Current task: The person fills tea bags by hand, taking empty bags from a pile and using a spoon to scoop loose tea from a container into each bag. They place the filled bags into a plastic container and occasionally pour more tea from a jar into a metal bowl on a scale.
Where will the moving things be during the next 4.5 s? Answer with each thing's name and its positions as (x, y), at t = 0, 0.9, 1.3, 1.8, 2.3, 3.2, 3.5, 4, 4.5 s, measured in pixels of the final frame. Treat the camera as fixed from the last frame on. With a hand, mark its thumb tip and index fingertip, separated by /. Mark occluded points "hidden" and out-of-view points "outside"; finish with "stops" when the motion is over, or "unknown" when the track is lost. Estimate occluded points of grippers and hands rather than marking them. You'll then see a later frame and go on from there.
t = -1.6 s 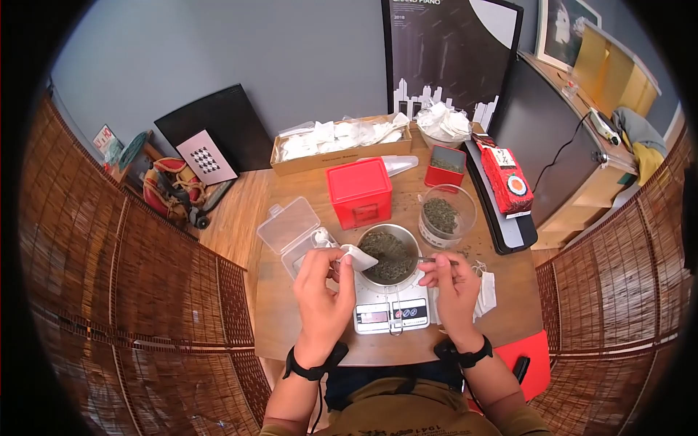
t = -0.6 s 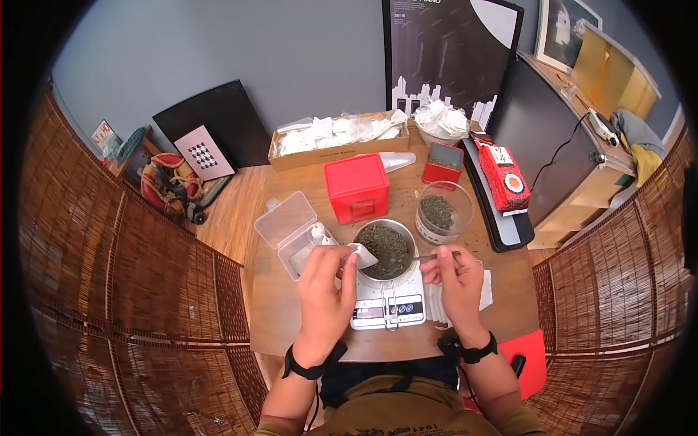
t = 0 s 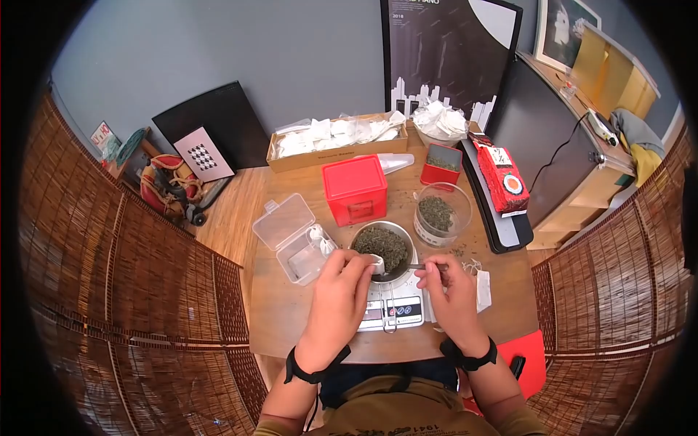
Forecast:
metal spoon: (410, 267) (433, 257) (435, 248) (427, 250) (425, 253) (407, 269) (415, 265) (433, 252) (434, 253)
left hand: (371, 269)/(372, 261) (369, 265)/(371, 256) (372, 260)/(369, 239) (370, 258)/(366, 233) (370, 258)/(364, 237) (359, 258)/(360, 248) (363, 259)/(363, 249) (369, 256)/(369, 246) (371, 254)/(373, 241)
right hand: (428, 267)/(425, 263) (461, 257)/(450, 252) (467, 249)/(455, 244) (455, 256)/(444, 249) (454, 265)/(447, 256) (422, 271)/(418, 265) (437, 268)/(430, 262) (460, 256)/(451, 250) (464, 255)/(455, 249)

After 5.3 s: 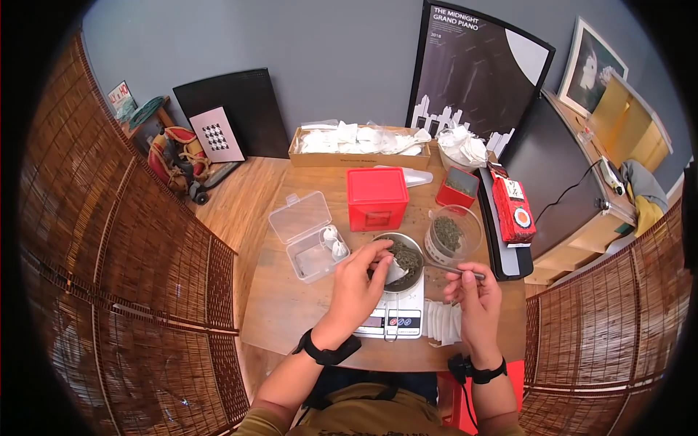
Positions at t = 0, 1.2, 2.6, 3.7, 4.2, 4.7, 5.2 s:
metal spoon: (442, 267) (433, 271) (411, 284) (445, 267) (438, 268) (426, 275) (429, 278)
white drawstring tea bag: (395, 270) (396, 269) (383, 258) (393, 271) stops
left hand: (389, 258)/(389, 242) (387, 256)/(391, 240) (369, 249)/(371, 233) (381, 262)/(384, 243) (380, 259)/(382, 240) stops
right hand: (467, 273)/(459, 266) (458, 286)/(452, 277) (429, 283)/(425, 281) (471, 275)/(463, 269) (461, 276)/(454, 269) (448, 292)/(444, 282) (450, 294)/(446, 285)

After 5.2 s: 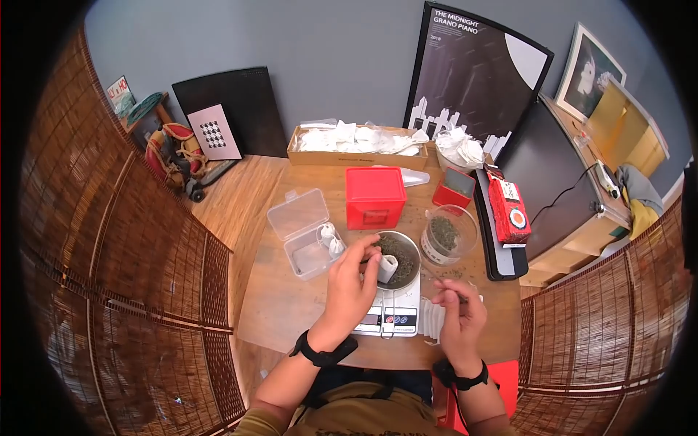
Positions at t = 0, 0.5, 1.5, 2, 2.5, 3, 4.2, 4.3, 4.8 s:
metal spoon: (425, 276) (416, 279) (419, 278) (438, 268) (438, 267) (429, 274) (421, 285) (432, 280) (421, 283)
left hand: (376, 256)/(376, 239) (370, 249)/(368, 231) (366, 253)/(365, 234) (381, 259)/(382, 240) (382, 253)/(380, 235) (381, 254)/(380, 236) (376, 251)/(376, 235) (376, 253)/(376, 237) (369, 245)/(365, 227)
right hand: (446, 291)/(443, 282) (430, 275)/(428, 275) (439, 283)/(434, 277) (463, 274)/(456, 269) (460, 274)/(454, 267) (447, 288)/(445, 279) (443, 303)/(445, 294) (442, 300)/(443, 291) (441, 278)/(435, 278)

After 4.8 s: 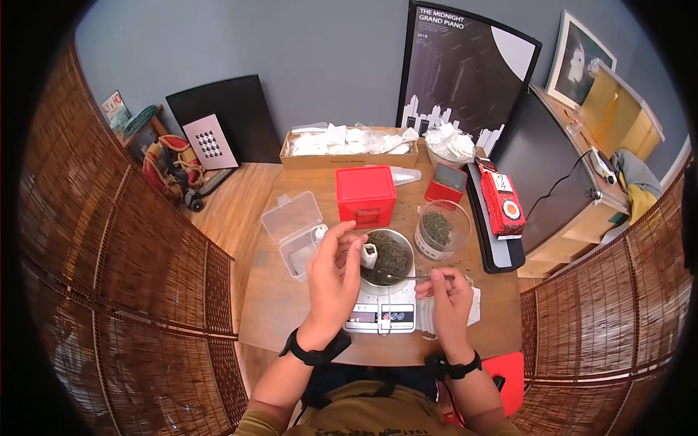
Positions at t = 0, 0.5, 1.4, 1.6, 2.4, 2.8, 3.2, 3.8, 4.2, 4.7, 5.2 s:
metal spoon: (414, 278) (404, 278) (428, 270) (434, 265) (420, 272) (416, 276) (413, 276) (420, 272) (408, 279) (402, 277) (421, 272)
white drawstring tea bag: (369, 256) (371, 256) (382, 266) (382, 265) (380, 265) (381, 264) (377, 263) (366, 258) (365, 256) (363, 249) (376, 263)
left hand: (358, 243)/(355, 226) (360, 246)/(357, 228) (373, 256)/(372, 237) (374, 255)/(373, 237) (371, 253)/(370, 235) (371, 254)/(370, 235) (367, 252)/(365, 234) (362, 247)/(359, 236) (358, 247)/(352, 234) (356, 248)/(350, 236) (367, 254)/(362, 239)
right hand: (434, 272)/(429, 273) (422, 281)/(420, 278) (450, 273)/(445, 269) (457, 270)/(451, 266) (435, 284)/(434, 275) (433, 290)/(434, 281) (435, 291)/(435, 282) (437, 291)/(436, 282) (423, 280)/(422, 278) (417, 284)/(416, 280) (440, 282)/(437, 275)

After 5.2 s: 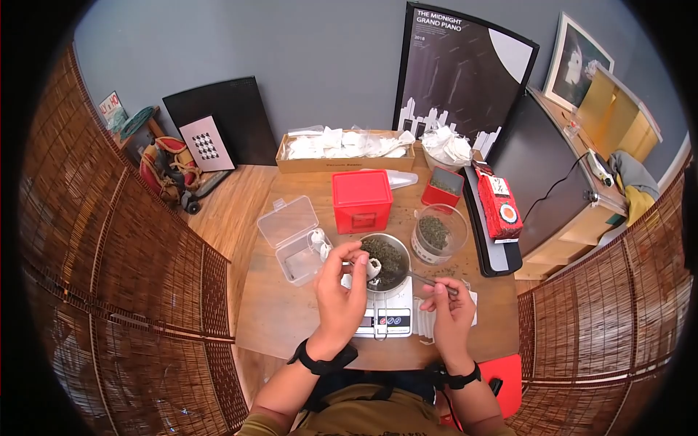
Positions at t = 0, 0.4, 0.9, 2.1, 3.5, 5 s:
metal spoon: (418, 277) (432, 274) (439, 273) (420, 277) (393, 275) hidden
white drawstring tea bag: (372, 268) (378, 268) (383, 267) (378, 267) (375, 270) (298, 247)
left hand: (363, 259)/(358, 244) (370, 262)/(365, 245) (376, 261)/(372, 246) (367, 262)/(364, 247) (357, 257)/(354, 241) (296, 283)/(288, 271)
right hand: (437, 287)/(434, 280) (454, 281)/(448, 276) (463, 279)/(458, 274) (430, 291)/(430, 281) (400, 304)/(403, 285) (301, 241)/(309, 238)

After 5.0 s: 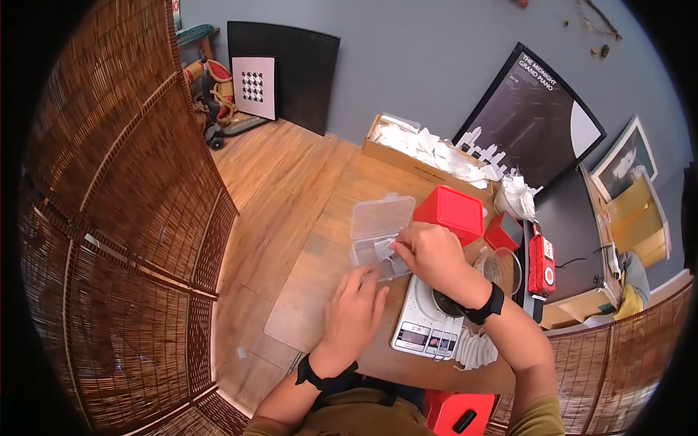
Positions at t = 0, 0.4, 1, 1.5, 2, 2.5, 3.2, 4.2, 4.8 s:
metal spoon: hidden hidden (462, 299) (462, 299) (462, 299) (462, 299) (462, 299) (462, 299) (484, 300)
white drawstring tea bag: (500, 346) (500, 346) (500, 346) (495, 345) (473, 380) (482, 364) (473, 310) (451, 279) (448, 278)
left hand: (382, 289)/(377, 274) (377, 289)/(376, 279) (421, 323)/(425, 307) (472, 368)/(479, 358) (481, 385)/(482, 384) (476, 366)/(498, 349) (472, 335)/(477, 323) (447, 288)/(445, 281) (442, 284)/(440, 277)
right hand: (397, 245)/(404, 244) (392, 247)/(403, 249) (515, 312)/(513, 309) (495, 363)/(498, 358) (475, 400)/(484, 398) (493, 370)/(504, 360) (482, 330)/(493, 323) (488, 331)/(494, 311) (494, 324)/(498, 312)

